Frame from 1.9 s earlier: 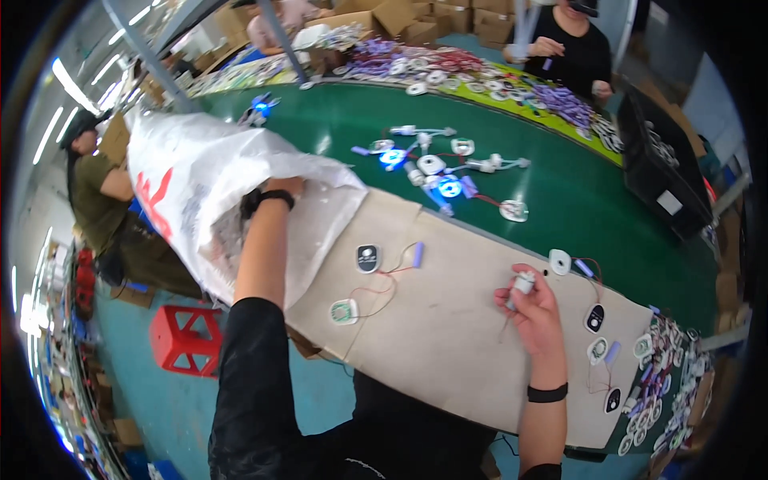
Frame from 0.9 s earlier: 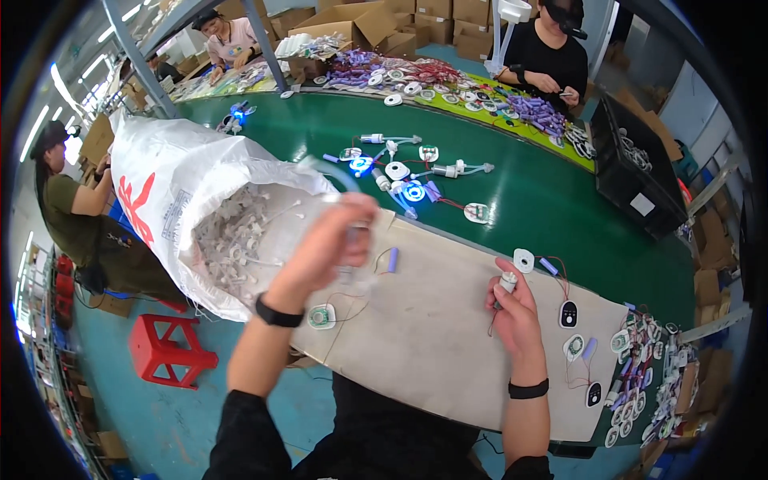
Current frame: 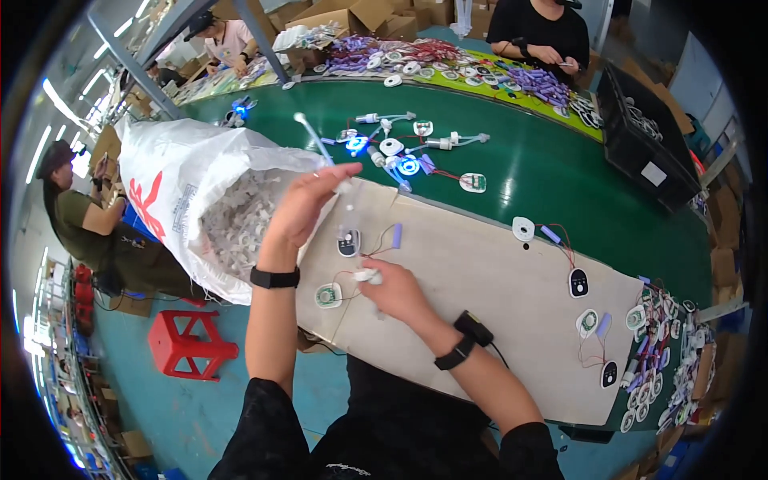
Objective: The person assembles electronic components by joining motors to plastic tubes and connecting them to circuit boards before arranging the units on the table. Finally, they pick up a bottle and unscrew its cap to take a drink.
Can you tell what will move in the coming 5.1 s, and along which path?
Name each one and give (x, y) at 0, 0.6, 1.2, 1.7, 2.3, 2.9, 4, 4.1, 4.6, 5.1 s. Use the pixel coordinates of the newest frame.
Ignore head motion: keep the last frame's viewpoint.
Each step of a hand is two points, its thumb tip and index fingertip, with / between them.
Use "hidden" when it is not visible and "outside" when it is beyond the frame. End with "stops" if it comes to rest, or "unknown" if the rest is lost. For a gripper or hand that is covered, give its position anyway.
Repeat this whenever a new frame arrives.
small cylindrical pump motor: (372, 277) (495, 255) (522, 243) (514, 249) (509, 256) (510, 261) (594, 157) (599, 159) (574, 180) (538, 182)
clear plastic tube with white connector: (343, 186) (419, 170) (472, 234) (478, 234) (479, 238) (489, 241) (547, 166) (565, 168) (552, 187) (540, 172)
circuit board with battery and blue light: (473, 182) (473, 182) (473, 182) (473, 182) (473, 182) (473, 182) (473, 182) (473, 182) (455, 139) (466, 133)
left hand: (342, 177)/(359, 174) (408, 154)/(432, 149) (491, 246)/(492, 235) (495, 242)/(496, 221) (491, 249)/(496, 223) (499, 257)/(503, 225) (459, 181)/(448, 159) (433, 170)/(423, 150) (461, 170)/(453, 154) (485, 146)/(478, 147)
right hand: (360, 287)/(361, 270) (470, 264)/(473, 253) (519, 253)/(520, 232) (511, 259)/(519, 236) (508, 265)/(513, 241) (515, 272)/(515, 249) (635, 127)/(609, 136) (631, 125)/(609, 136) (580, 139)/(573, 136) (532, 139)/(527, 136)

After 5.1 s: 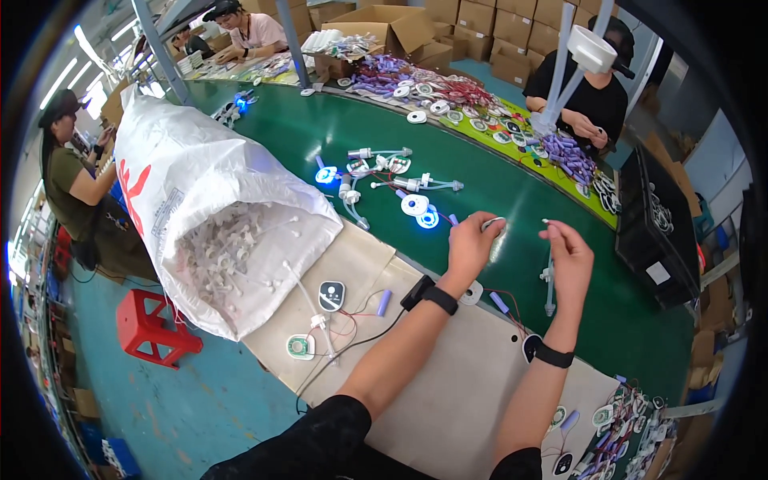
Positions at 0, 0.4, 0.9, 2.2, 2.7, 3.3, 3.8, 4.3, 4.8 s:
small cylindrical pump motor: (546, 274) hidden hidden hidden hidden (475, 253) stops
clear plastic tube with white connector: (551, 264) (541, 229) (525, 220) (521, 276) (514, 257) (499, 264) stops
circuit board with battery and blue light: (492, 224) (463, 215) (461, 209) (465, 208) (460, 207) (450, 217) stops
black-faced circuit board with battery: (530, 347) (530, 347) (530, 347) (530, 347) (530, 347) (530, 347) (531, 348) (532, 351) (480, 340)
left hand: (501, 222)/(493, 220) (466, 212)/(463, 204) (462, 211)/(467, 212) (459, 212)/(460, 197) (456, 212)/(457, 198) (446, 189)/(444, 177) (523, 358)/(528, 330) (525, 349)/(529, 344) (468, 322)/(479, 327)
right hand: (553, 229)/(549, 223) (501, 229)/(503, 226) (483, 223)/(484, 220) (474, 218)/(474, 212) (470, 217)/(468, 210) (622, 302)/(625, 290) (537, 396)/(550, 375) (523, 391)/(543, 368) (493, 384)/(511, 357)

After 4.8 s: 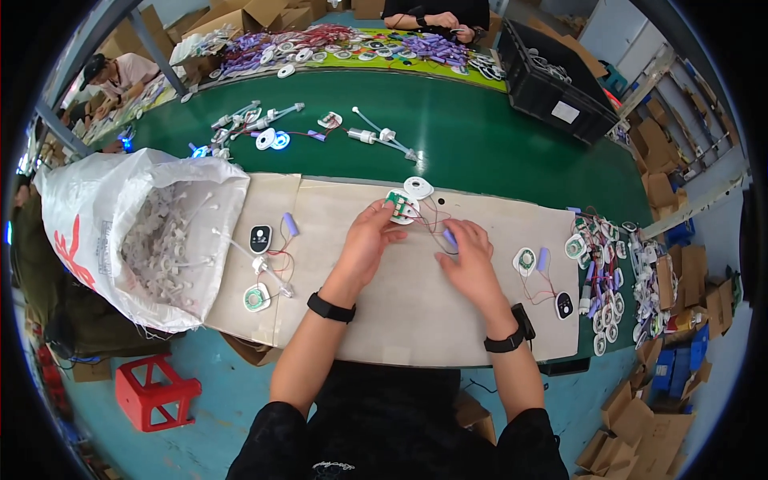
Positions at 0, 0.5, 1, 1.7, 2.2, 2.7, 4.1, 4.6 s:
clear plastic tube with white connector: (260, 263) (260, 263) (260, 263) (223, 243) (395, 165) (390, 166) (387, 189) (403, 192)
small cylindrical pump motor: hidden hidden hidden hidden hidden (600, 286) (456, 177) (450, 192)
black-faced circuit board with battery: (402, 208) (358, 220) stops
left hand: (387, 201)/(401, 204) (349, 218)/(345, 211) (206, 245)/(201, 241) (215, 247)/(212, 226) (376, 169)/(389, 147) (380, 178)/(384, 160) (403, 201)/(399, 179) (420, 203)/(414, 181)
right hand: (447, 255)/(448, 221) (445, 236)/(429, 200) (434, 240)/(415, 214) (423, 263)/(401, 253) (580, 297)/(581, 284) (590, 291)/(609, 282) (470, 171)/(462, 156) (455, 195)/(454, 181)

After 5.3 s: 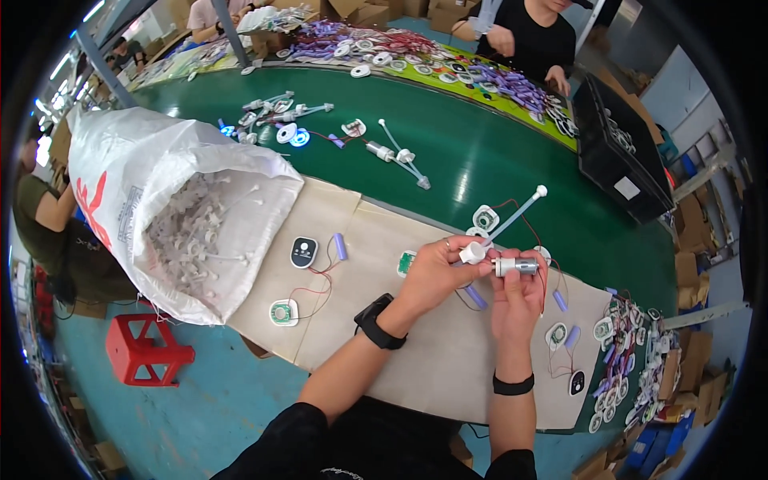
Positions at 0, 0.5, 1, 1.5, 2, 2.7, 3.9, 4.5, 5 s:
clear plastic tube with white connector: (474, 252) (485, 260) (545, 319) (516, 330) (507, 345) hidden (495, 330) stops
small cylindrical pump motor: (516, 265) (523, 271) (582, 292) hidden hidden hidden hidden hidden hidden
black-faced circuit board with battery: (407, 263) (407, 263) (417, 260) (424, 259) (453, 244) (477, 256) stops
left hand: (487, 267)/(488, 245) (497, 274)/(498, 246) (458, 249)/(458, 232) (415, 265)/(414, 231) (449, 255)/(454, 229) (477, 271)/(480, 262) (471, 252)/(479, 232) stops
right hand: (511, 272)/(524, 251) (520, 275)/(530, 251) (604, 281)/(594, 261) (546, 271)/(533, 269) (515, 280)/(505, 275) (485, 278)/(484, 274) (488, 261)/(488, 254) stops

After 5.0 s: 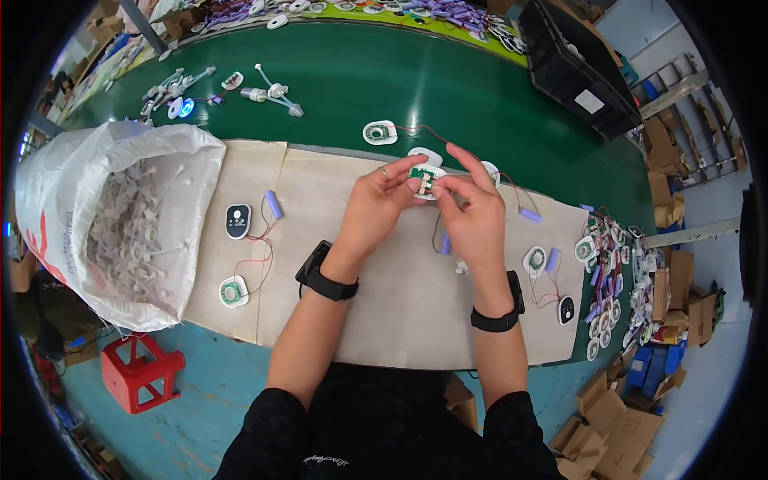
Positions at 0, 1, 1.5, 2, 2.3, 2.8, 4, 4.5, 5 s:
clear plastic tube with white connector: (462, 266) (454, 250) (379, 147) (353, 94) stops
small cylindrical pump motor: hidden (444, 219) (385, 114) (349, 77) stops
black-faced circuit board with battery: (426, 181) (404, 166) (375, 65) (351, 59) (351, 59) (351, 59) hidden hidden hidden
left hand: (418, 181)/(425, 158) (398, 163)/(396, 147) (368, 62)/(365, 52) (312, 57)/(315, 45) (429, 170)/(450, 143) (432, 225)/(455, 218) (422, 278)/(440, 254) (258, 305)/(225, 280) (240, 234)/(214, 215)
right hand: (439, 189)/(435, 182) (478, 191)/(482, 170) (510, 184)/(514, 168) (412, 206)/(425, 212) (446, 224)/(450, 235) (454, 321)/(456, 331) (554, 308)/(573, 297) stops

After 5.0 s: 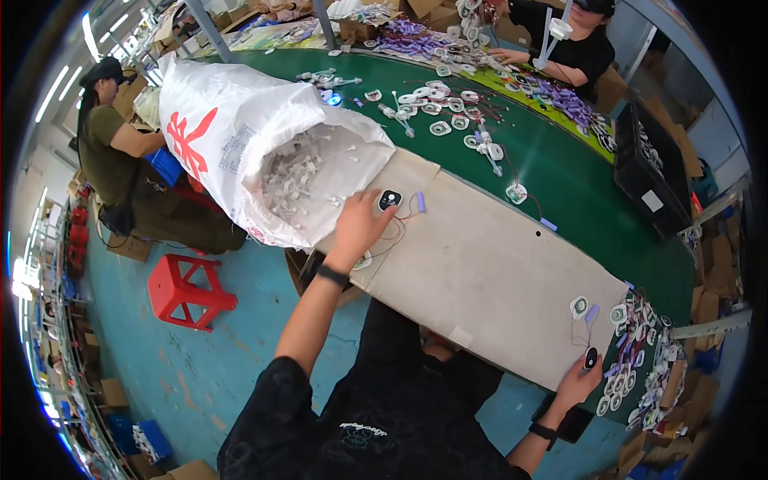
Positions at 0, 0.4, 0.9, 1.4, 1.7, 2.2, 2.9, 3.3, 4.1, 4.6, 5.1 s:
black-faced circuit board with battery: (389, 200) (399, 180) (410, 169) hidden hidden hidden hidden hidden (402, 180) stops
black-faced circuit board with battery: (590, 358) (591, 359) (590, 364) (586, 368) (588, 353) (590, 360) (589, 355) (592, 358) (636, 352) (664, 375) (666, 372)
left hand: (394, 210)/(378, 191) (400, 192)/(403, 176) (401, 176)/(414, 153) (395, 166)/(393, 152) (526, 253)/(524, 243) (465, 305)/(479, 272) (450, 300)/(463, 276) (455, 303)/(469, 278) (457, 314)/(466, 285) (464, 315)/(475, 290) (468, 321)/(480, 296)
right hand: (586, 359)/(601, 356) (585, 362)/(600, 359) (582, 366)/(596, 361) (573, 363)/(586, 361) (574, 350)/(590, 352) (578, 359)/(594, 360) (573, 352)/(594, 356) (575, 355)/(598, 358) (625, 347)/(657, 354) (662, 374)/(682, 376) (667, 371)/(678, 364)

